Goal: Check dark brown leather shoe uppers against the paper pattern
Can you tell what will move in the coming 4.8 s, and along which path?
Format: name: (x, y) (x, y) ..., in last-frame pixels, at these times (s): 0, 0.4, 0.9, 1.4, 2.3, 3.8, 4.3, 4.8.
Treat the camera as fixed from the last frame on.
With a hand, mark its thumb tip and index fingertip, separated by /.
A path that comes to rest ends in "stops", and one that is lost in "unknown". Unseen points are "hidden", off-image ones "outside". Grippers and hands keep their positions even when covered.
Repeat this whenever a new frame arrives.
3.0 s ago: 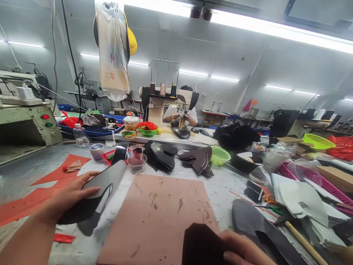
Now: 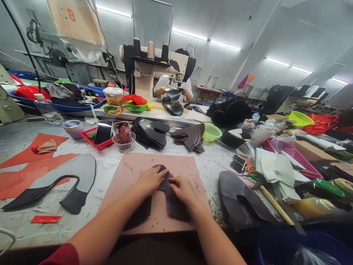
grey and black shoe upper piece: (82, 166) (82, 166) (82, 166) (82, 166) (82, 166) (82, 166) (77, 169) (74, 170)
dark brown leather shoe upper: (164, 180) (170, 181) (171, 183) (159, 185) (150, 183) (162, 171) (192, 133) (192, 133)
left hand: (162, 179)/(166, 172) (169, 184)/(170, 171) (172, 198)/(170, 170) (157, 179)/(160, 174) (141, 237)/(148, 237) (82, 164)/(77, 162) (55, 172)/(52, 174) (59, 169)/(52, 174)
right hand: (172, 186)/(168, 181) (180, 199)/(177, 194) (184, 225)/(184, 193) (162, 174)/(155, 164) (146, 189)/(151, 169) (176, 171)/(173, 172) (210, 157)/(208, 155) (238, 191)/(235, 189)

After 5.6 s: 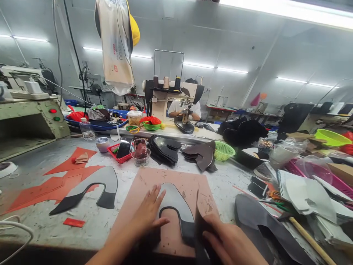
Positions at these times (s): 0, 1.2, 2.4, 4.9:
dark brown leather shoe upper: (201, 221) (170, 196) (183, 199) (167, 200)
left hand: (170, 220)/(166, 193) (158, 201)/(161, 195) (180, 201)/(179, 189) (116, 184)/(117, 181)
right hand: (207, 234)/(198, 228) (181, 200)/(176, 194) (196, 224)/(196, 223) (178, 209)/(175, 197)

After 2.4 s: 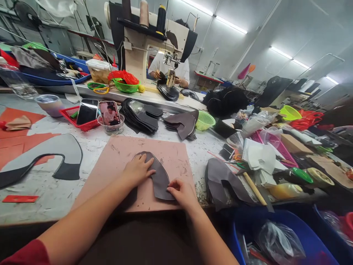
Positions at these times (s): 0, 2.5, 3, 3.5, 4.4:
grey and black shoe upper piece: (63, 145) (63, 145) hidden hidden (147, 160)
dark brown leather shoe upper: (156, 169) (139, 171) (175, 117) (184, 118) (184, 118)
left hand: (153, 170)/(153, 159) (66, 159)/(70, 156) unknown
right hand: (168, 189)/(168, 188) (151, 178)/(148, 167) (185, 126)/(183, 122) (224, 167)/(223, 166) (228, 172)/(226, 173)

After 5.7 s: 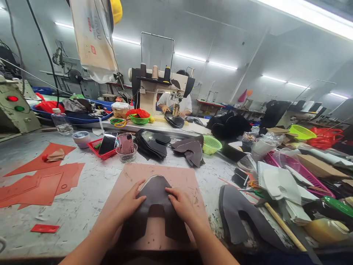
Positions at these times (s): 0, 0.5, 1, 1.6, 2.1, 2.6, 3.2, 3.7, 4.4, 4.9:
dark brown leather shoe upper: (157, 192) (157, 189) (157, 189) (166, 189) (170, 193) (169, 191) (151, 189) (152, 191) (168, 196) (167, 187)
left hand: (146, 195)/(147, 181) (145, 194)/(149, 188) (145, 194)/(149, 188) (163, 187)/(167, 182) (171, 205)/(167, 180) (170, 198)/(169, 182) (150, 205)/(155, 197) unknown
right hand: (169, 194)/(164, 187) (168, 192)/(162, 187) (168, 193)/(162, 187) (174, 202)/(171, 197) (180, 217)/(178, 213) (179, 217)/(182, 197) (153, 189)/(153, 178) (149, 194)/(156, 176) (157, 251)/(157, 218) (171, 184)/(173, 187)

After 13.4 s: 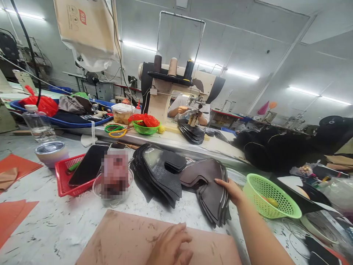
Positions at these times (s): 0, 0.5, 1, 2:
dark brown leather shoe upper: hidden (235, 139) (222, 145) (214, 153)
stack of dark brown shoe uppers: hidden (231, 147) (222, 150) (215, 158)

